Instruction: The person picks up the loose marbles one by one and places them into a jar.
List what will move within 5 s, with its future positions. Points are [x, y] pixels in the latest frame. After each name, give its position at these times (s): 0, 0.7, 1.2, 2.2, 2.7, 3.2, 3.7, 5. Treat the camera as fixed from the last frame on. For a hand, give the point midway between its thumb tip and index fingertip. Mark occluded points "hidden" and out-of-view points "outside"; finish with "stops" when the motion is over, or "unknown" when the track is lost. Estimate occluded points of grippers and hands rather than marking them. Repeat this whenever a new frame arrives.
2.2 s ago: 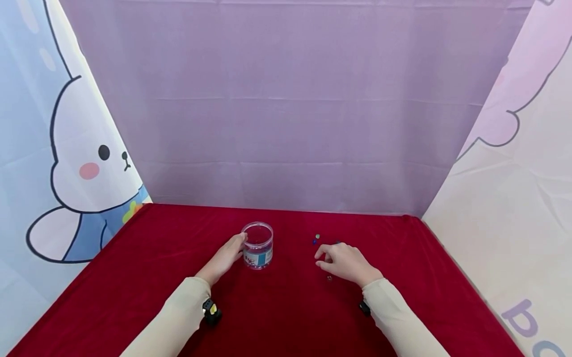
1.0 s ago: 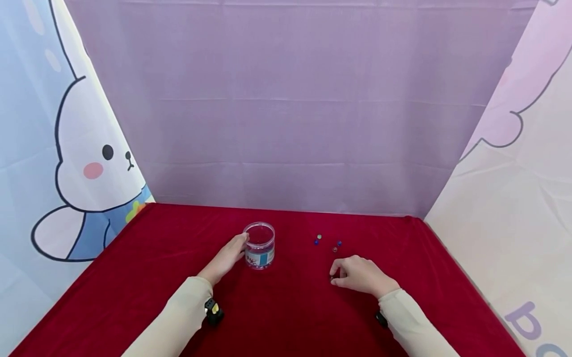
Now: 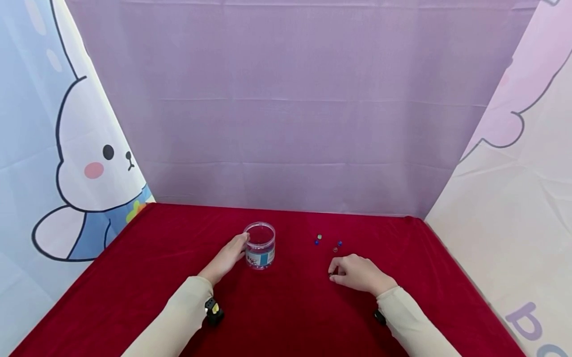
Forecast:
dark amber glass marble: [331, 275] [323, 263] [312, 253] [284, 240] [273, 236] [266, 233] [263, 232] hidden
right hand: [329, 278] [322, 267] [310, 257] [281, 243] [271, 240] [263, 236] [259, 237] [294, 236]

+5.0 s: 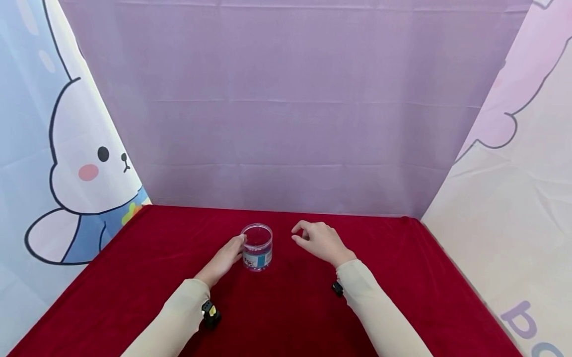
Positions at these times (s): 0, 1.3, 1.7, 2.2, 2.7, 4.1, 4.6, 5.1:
dark green glass marble: [332, 250] [332, 250] [332, 250] [333, 250] [333, 249] [325, 239] [320, 237] [311, 234]
right hand: [292, 237] [331, 249] [332, 252] [331, 253] [332, 253] [323, 243] [318, 241] [310, 238]

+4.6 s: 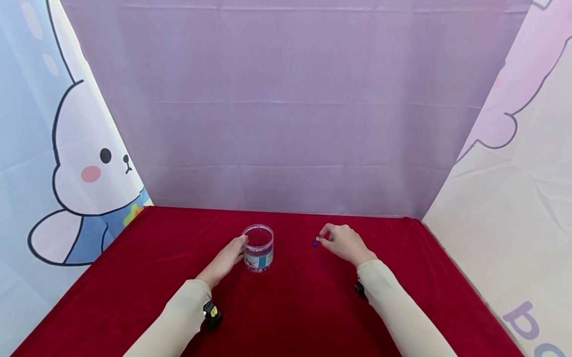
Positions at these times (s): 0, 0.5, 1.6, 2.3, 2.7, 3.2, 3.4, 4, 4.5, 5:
dark green glass marble: [322, 238] [313, 234] [284, 231] [268, 231] [266, 232] hidden hidden hidden hidden hidden
right hand: [319, 241] [311, 239] [281, 235] [265, 235] [263, 237] [262, 237] [265, 237] [279, 235] [297, 237] [309, 241]

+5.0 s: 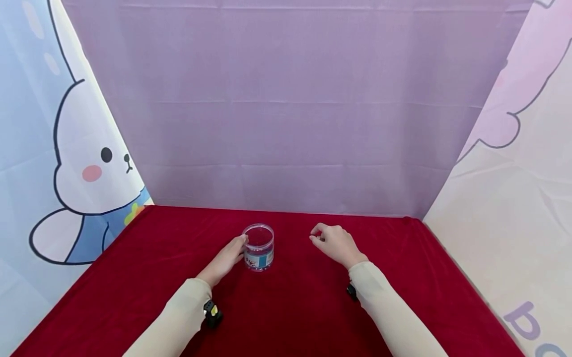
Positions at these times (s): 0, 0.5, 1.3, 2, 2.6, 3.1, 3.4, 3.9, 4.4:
right hand: [309, 239] [320, 240] [338, 244] [338, 247] [336, 247] [338, 248] [339, 248] [338, 246] [336, 242]

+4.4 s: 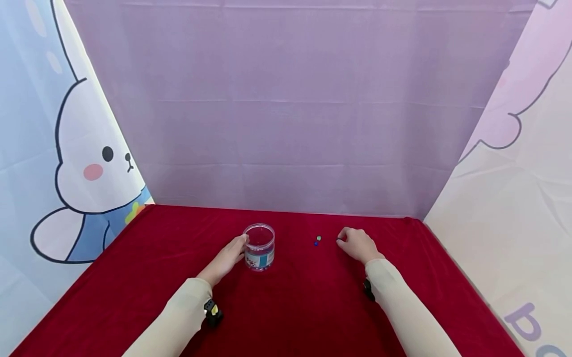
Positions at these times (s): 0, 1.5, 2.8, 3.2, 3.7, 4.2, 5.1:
blue glass marble: [339, 239] [314, 224] [277, 226] [268, 228] hidden hidden hidden
right hand: [337, 242] [312, 227] [274, 229] [267, 231] [264, 233] [276, 232] [308, 236]

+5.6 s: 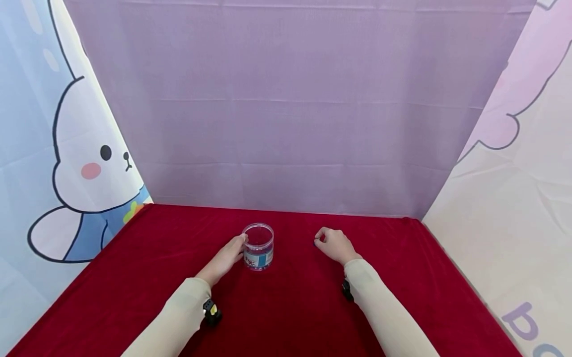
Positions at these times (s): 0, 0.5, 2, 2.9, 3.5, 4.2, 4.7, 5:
deep blue glass marble: [316, 243] [316, 243] [315, 243] [314, 235] [307, 226] [290, 223] [275, 226] [269, 228]
right hand: [313, 242] [313, 244] [313, 247] [311, 238] [303, 229] [286, 226] [271, 230] [266, 231]

